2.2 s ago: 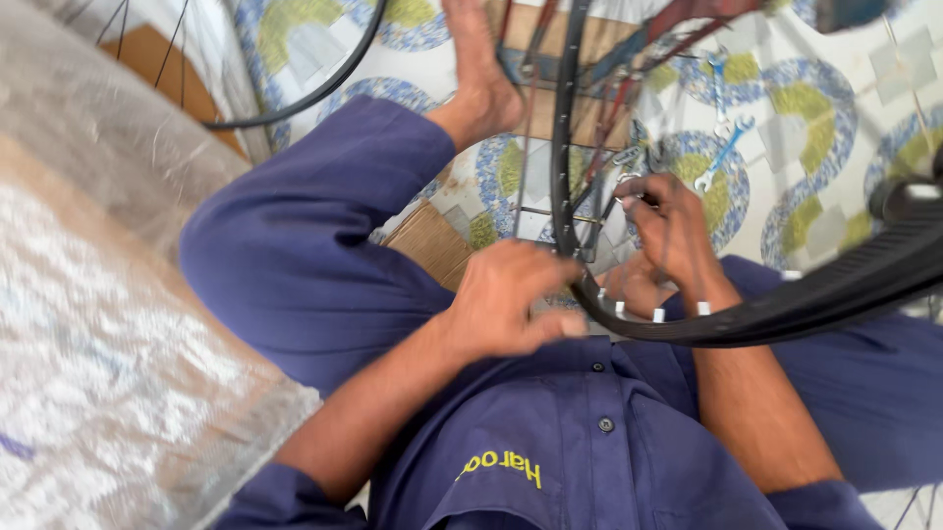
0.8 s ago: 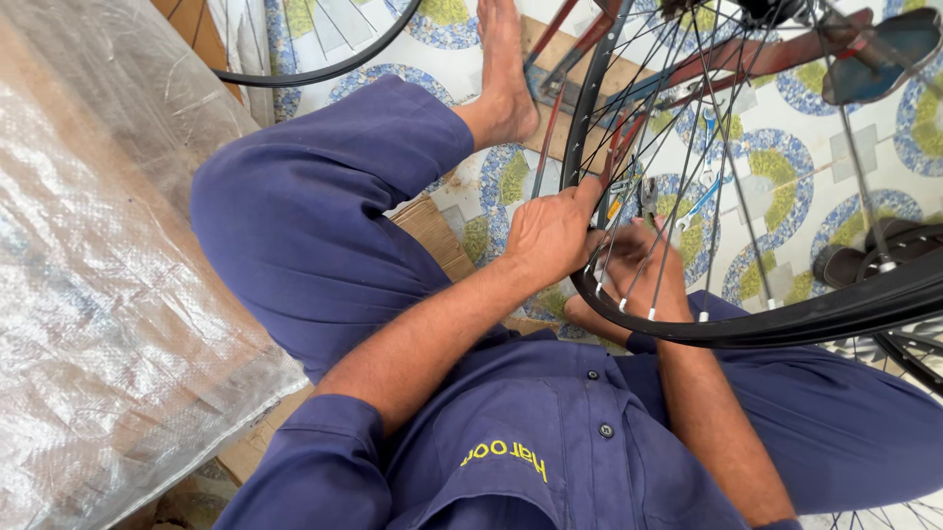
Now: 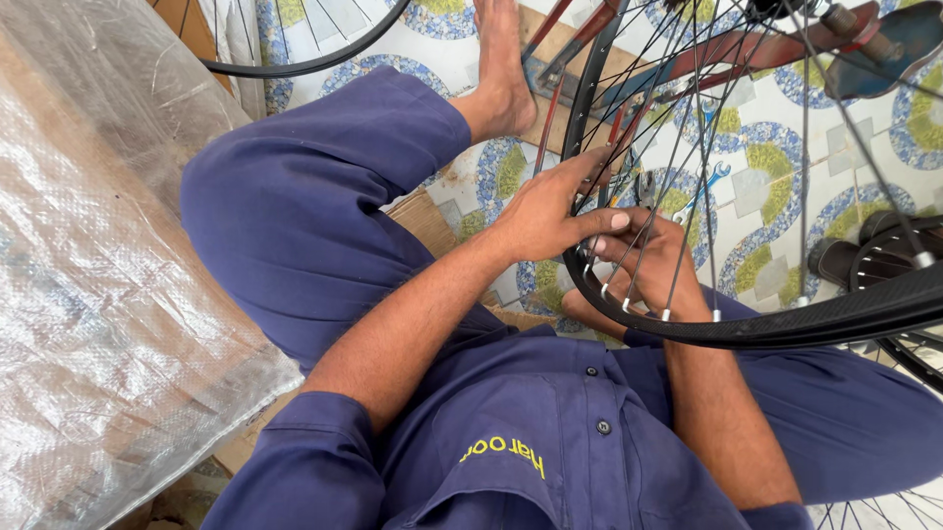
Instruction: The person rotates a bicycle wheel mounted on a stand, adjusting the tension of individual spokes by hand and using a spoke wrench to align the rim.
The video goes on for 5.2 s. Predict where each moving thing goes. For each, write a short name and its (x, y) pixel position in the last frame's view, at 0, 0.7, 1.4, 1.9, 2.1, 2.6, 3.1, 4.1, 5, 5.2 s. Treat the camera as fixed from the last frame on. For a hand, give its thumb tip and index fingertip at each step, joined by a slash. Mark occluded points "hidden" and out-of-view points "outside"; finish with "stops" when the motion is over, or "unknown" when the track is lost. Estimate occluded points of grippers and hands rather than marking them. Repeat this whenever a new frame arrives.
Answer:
black spoked bicycle wheel: (744, 155) (748, 154) (745, 149) (757, 158) (768, 161) (758, 174) (733, 185) (745, 185) (726, 151) (725, 154)
round silver spoke wrench: (597, 241) hidden hidden hidden (578, 214) (626, 186) (622, 188) (622, 188) (586, 228) (582, 228)
left hand: (621, 221)/(606, 145) (626, 225)/(609, 148) (639, 237)/(619, 158) (630, 237)/(616, 162) (633, 226)/(614, 163) (577, 307)/(597, 268) (560, 291)/(572, 260) (565, 287)/(578, 258) (614, 200)/(592, 142) (612, 198)/(595, 144)
right hand: (598, 243)/(601, 225) (585, 248)/(588, 230) (595, 217)/(592, 191) (581, 226)/(577, 193) (578, 223)/(583, 196) (610, 189)/(629, 168) (608, 194)/(629, 170) (607, 197)/(629, 172) (589, 240)/(591, 208) (587, 239)/(582, 209)

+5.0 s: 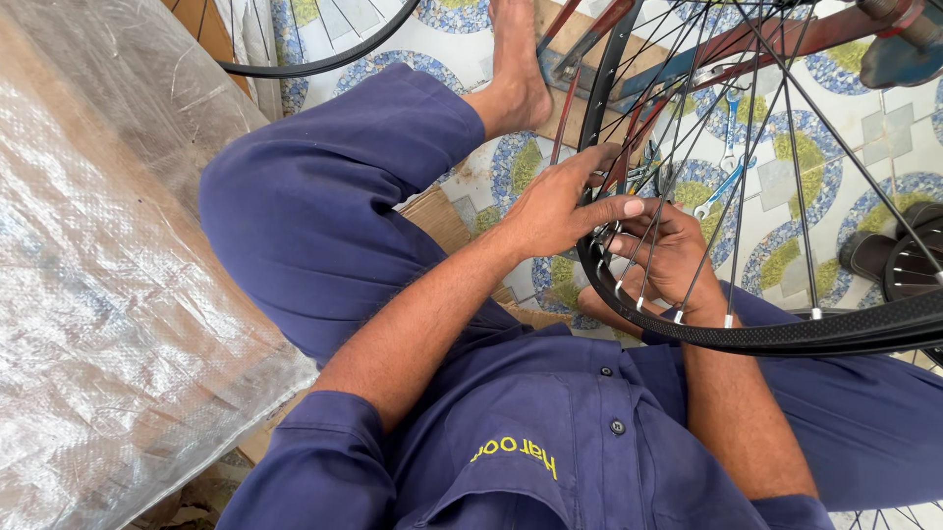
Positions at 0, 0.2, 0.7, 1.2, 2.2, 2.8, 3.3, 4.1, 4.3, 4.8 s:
black spoked bicycle wheel: (759, 155) (757, 158) (766, 152) (764, 155) (822, 191) (753, 196) (755, 201) (759, 204) (761, 203) (787, 202)
round silver spoke wrench: (610, 233) (606, 232) (605, 228) (602, 227) (605, 198) (626, 194) stops
left hand: (639, 207)/(617, 146) (637, 204)/(619, 148) (634, 202)/(615, 142) (611, 201)/(617, 177) (661, 242)/(652, 215) (569, 300)/(585, 266) (573, 303)/(589, 268) (575, 304)/(591, 270) (577, 305)/(593, 270) (601, 335)/(618, 297)
right hand: (614, 244)/(616, 213) (611, 244)/(606, 213) (596, 238)/(607, 223) (605, 228)/(604, 203) (605, 206)/(606, 197) (633, 196)/(640, 184) (633, 199)/(640, 185) stops

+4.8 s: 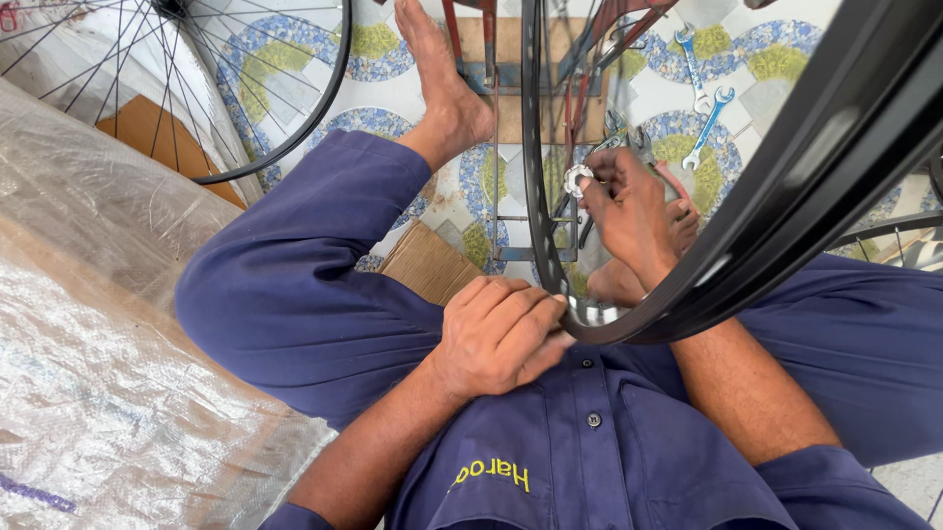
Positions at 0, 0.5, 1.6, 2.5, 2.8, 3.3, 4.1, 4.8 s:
black spoked bicycle wheel: (693, 147) (696, 142) (674, 115) (667, 110) (690, 102) outside (620, 24) (663, 125)
round silver spoke wrench: (578, 180) (563, 213) (554, 232) (555, 221) (561, 211) (539, 233) (551, 216) (569, 192)
left hand: (559, 328)/(556, 290) (560, 312)/(555, 275) (545, 173)/(543, 152) (552, 196)/(552, 179) (551, 193)/(553, 177) (537, 246)/(538, 225) (546, 261)/(538, 238) (619, 370)/(595, 312)
right hand: (586, 183)/(592, 167) (573, 215)/(567, 189) (556, 236)/(574, 220) (570, 232)/(569, 209) (554, 221)/(560, 212) (550, 243)/(554, 219) (554, 212)/(556, 203) (572, 191)/(583, 177)

